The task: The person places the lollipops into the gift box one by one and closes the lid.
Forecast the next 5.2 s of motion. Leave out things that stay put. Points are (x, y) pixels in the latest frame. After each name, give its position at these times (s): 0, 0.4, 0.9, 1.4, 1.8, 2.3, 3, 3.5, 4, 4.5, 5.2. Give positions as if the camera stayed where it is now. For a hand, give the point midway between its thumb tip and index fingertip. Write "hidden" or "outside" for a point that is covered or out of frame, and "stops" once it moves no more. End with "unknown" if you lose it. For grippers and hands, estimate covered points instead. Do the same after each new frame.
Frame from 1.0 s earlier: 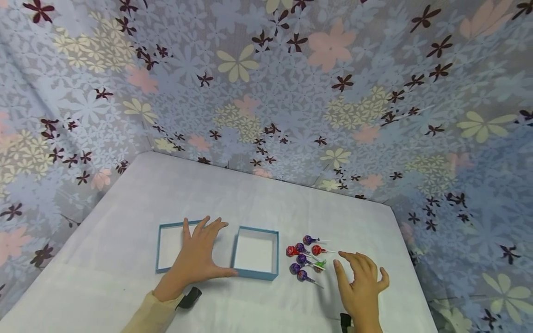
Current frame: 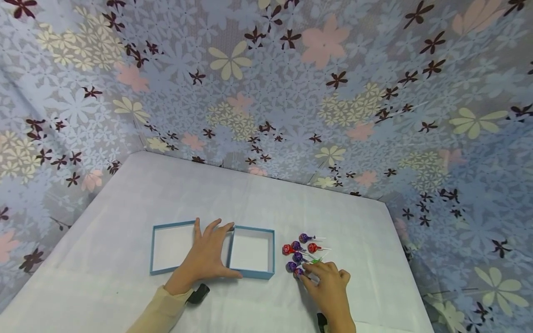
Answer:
purple lollipop: (299, 272) (298, 273) (298, 273) (297, 272) (297, 272) (296, 273) (286, 250) (261, 240) (247, 239) (244, 241) (242, 244)
right hand: (308, 271) (306, 273) (306, 273) (305, 273) (304, 273) (303, 272) (292, 249) (267, 238) (252, 237) (250, 240) (248, 244)

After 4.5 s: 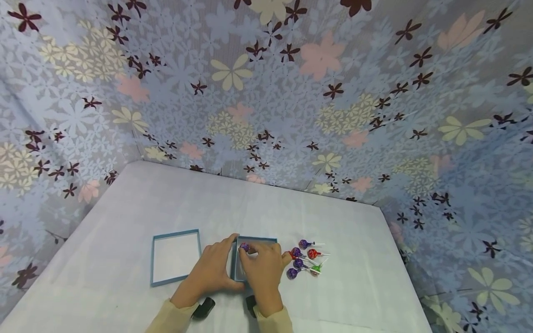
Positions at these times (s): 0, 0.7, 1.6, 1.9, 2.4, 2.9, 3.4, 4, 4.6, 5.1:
right hand: (251, 246) (249, 251) (250, 254) (251, 254) (251, 254) (251, 253) (253, 250) (257, 247) (288, 246) (297, 261)

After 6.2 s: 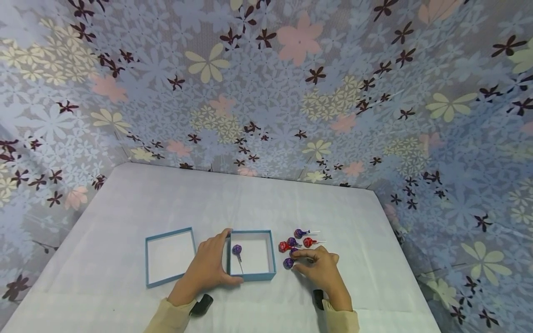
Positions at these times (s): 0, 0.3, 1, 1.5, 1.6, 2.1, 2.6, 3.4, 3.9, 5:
purple lollipop: (288, 264) (288, 264) (288, 263) (287, 261) (286, 259) (283, 253) (276, 241) (249, 236) (242, 238) (239, 245)
right hand: (299, 260) (299, 260) (297, 260) (295, 259) (294, 258) (291, 254) (282, 240) (255, 234) (248, 236) (245, 243)

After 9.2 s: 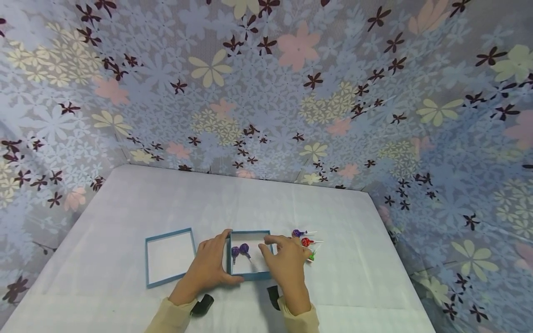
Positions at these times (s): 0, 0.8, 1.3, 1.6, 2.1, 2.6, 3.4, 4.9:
purple lollipop: (293, 251) (293, 251) (293, 251) (293, 251) (293, 251) (293, 251) (293, 252) (278, 237)
right hand: (268, 240) (299, 241) (298, 244) (297, 245) (297, 246) (299, 247) (299, 249) (284, 234)

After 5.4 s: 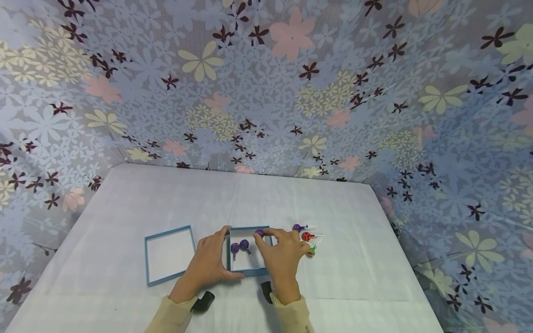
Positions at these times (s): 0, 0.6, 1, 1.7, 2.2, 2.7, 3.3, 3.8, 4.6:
purple lollipop: (259, 234) (249, 237) (248, 240) (249, 241) (252, 242) stops
right hand: (265, 232) (255, 235) (253, 238) (255, 238) (258, 239) stops

